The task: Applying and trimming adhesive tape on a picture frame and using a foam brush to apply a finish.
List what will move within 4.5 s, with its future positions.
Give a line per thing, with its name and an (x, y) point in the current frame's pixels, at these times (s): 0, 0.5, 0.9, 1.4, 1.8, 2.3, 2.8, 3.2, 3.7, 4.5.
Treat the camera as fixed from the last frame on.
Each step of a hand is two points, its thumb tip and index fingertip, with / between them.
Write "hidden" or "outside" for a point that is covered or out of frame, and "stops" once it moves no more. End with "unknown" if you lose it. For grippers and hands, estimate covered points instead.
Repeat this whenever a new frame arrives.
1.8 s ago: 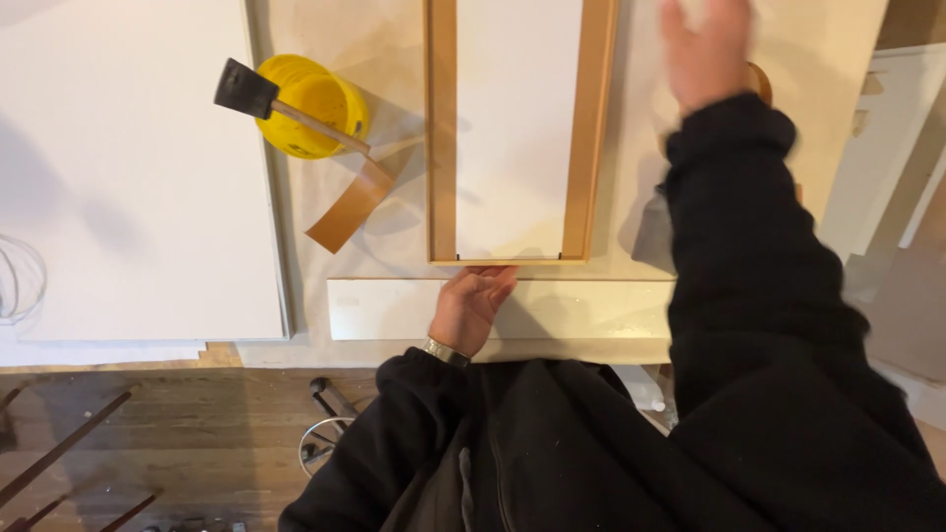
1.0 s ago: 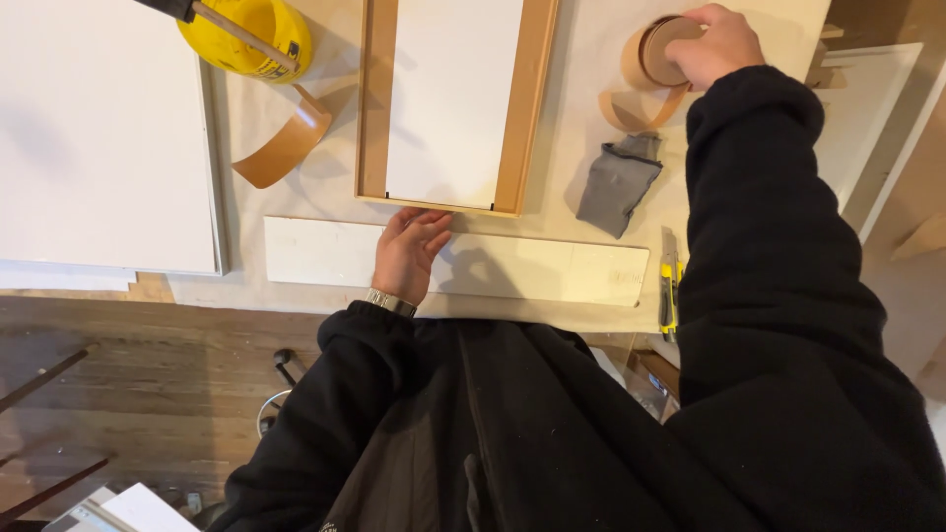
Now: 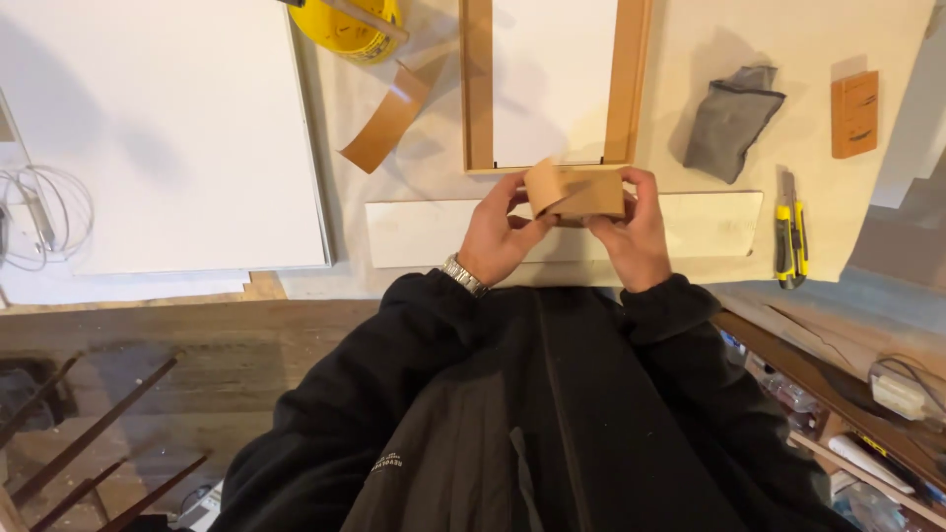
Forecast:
roll of brown paper tape: (584, 194) (568, 159) (583, 142) hidden hidden hidden hidden hidden hidden hidden
strip of brown paper tape: (386, 123) (386, 123) (386, 123) (370, 115) (406, 110) (503, 239) (501, 233) (456, 212) (515, 245) (513, 228)
left hand: (553, 220)/(539, 171) (445, 159)/(436, 127) (452, 143)/(433, 111) (361, 156)/(337, 132) (369, 175)/(368, 163) (497, 238)/(497, 222) (464, 210)/(463, 210) (384, 176)/(388, 176) (425, 252)/(447, 241) (444, 230)/(434, 215)
right hand: (591, 215)/(609, 171) (564, 172)/(592, 132) (570, 153)/(604, 115) outside (679, 46)/(745, 4) (511, 236)/(501, 228) (527, 254)/(510, 255) (536, 260)/(526, 266) (605, 242)/(590, 231) (575, 234)/(599, 219)

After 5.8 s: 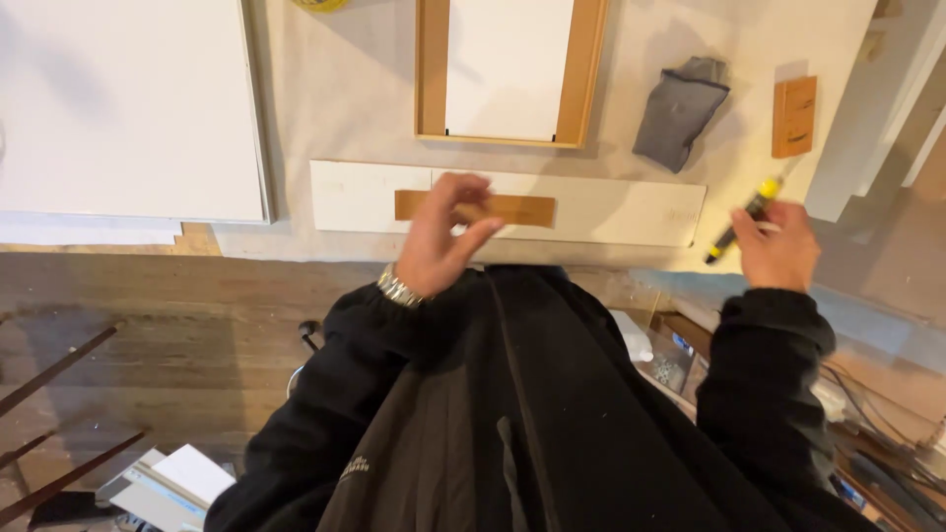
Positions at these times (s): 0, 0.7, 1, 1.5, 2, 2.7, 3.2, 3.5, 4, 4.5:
yellow and black utility knife: (748, 214) (270, 222) (291, 255) (325, 261) (317, 256) (317, 254) (335, 261) (347, 264) stops
black foam brush with wooden handle: hidden hidden hidden (555, 188) hidden hidden (464, 244) (446, 254) (576, 261) (543, 242)
left hand: (496, 213)/(478, 182) (297, 252)/(305, 235) (291, 277)/(293, 236) (321, 280)/(325, 257) (305, 267)/(314, 249) (301, 263)/(314, 243) (322, 267)/(332, 251) (332, 272)/(340, 257) stops

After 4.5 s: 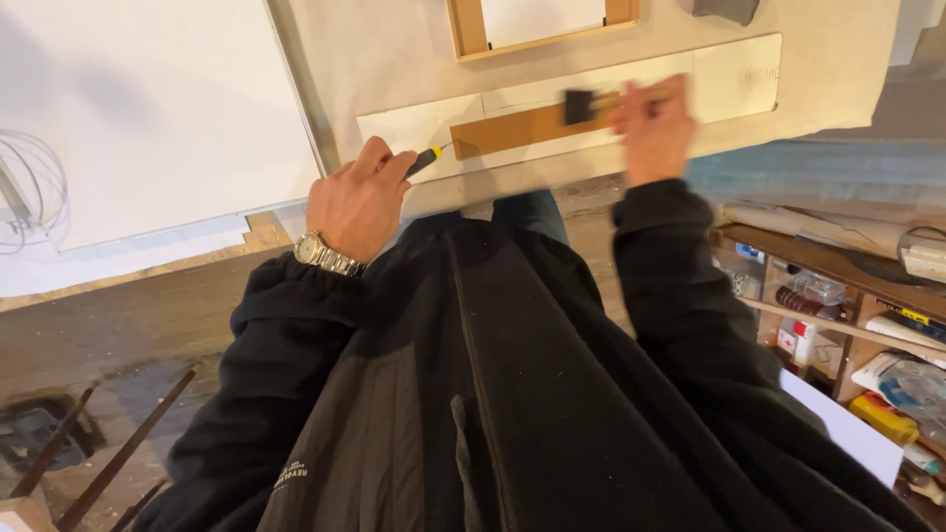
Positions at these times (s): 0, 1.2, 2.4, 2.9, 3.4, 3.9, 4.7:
yellow and black utility knife: (421, 161) (420, 156) (559, 145) (595, 109) (595, 101) stops
black foam brush with wooden handle: (615, 100) (620, 116) (577, 17) (516, 69) (543, 58) (510, 61) (502, 85)
left hand: (408, 181)/(408, 161) (407, 179)/(409, 160) (540, 183)/(541, 143) (584, 170)/(577, 118) (587, 164)/(579, 112) (586, 160)/(578, 110) (584, 156)/(576, 105)
right hand: (629, 83)/(642, 93) (640, 103)/(651, 117) outside (491, 80)/(498, 55) (512, 71)/(511, 48) (479, 77)/(482, 49) (476, 95)/(479, 71)

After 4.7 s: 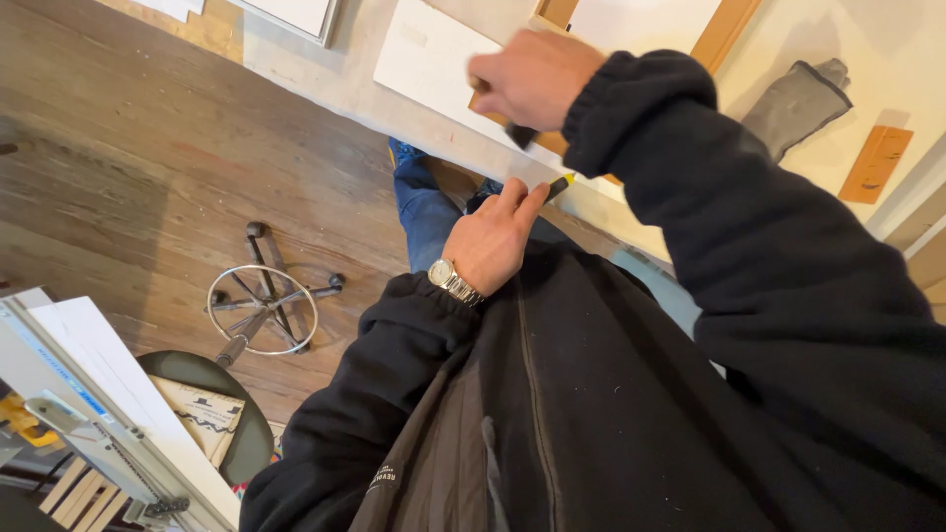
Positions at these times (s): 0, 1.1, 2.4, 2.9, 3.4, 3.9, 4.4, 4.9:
strip of brown paper tape: (548, 140) (548, 140) (548, 140) (548, 140) (548, 140) (548, 140) (649, 140) (669, 133)
yellow and black utility knife: (557, 188) (484, 161) (451, 144) (410, 62) (435, 53) (425, 28) stops
black foam brush with wooden handle: (503, 115) (640, 132) (675, 278) hidden hidden hidden hidden hidden
left hand: (518, 224)/(542, 182) (446, 193)/(467, 158) (397, 147)/(430, 125) (365, 129)/(400, 79) (414, 137)/(424, 96) (449, 115)/(470, 96) (452, 109)/(468, 85) (451, 137)/(456, 110)
right hand: (477, 103)/(494, 86) (681, 120)/(678, 132) (687, 291)/(686, 297) unknown

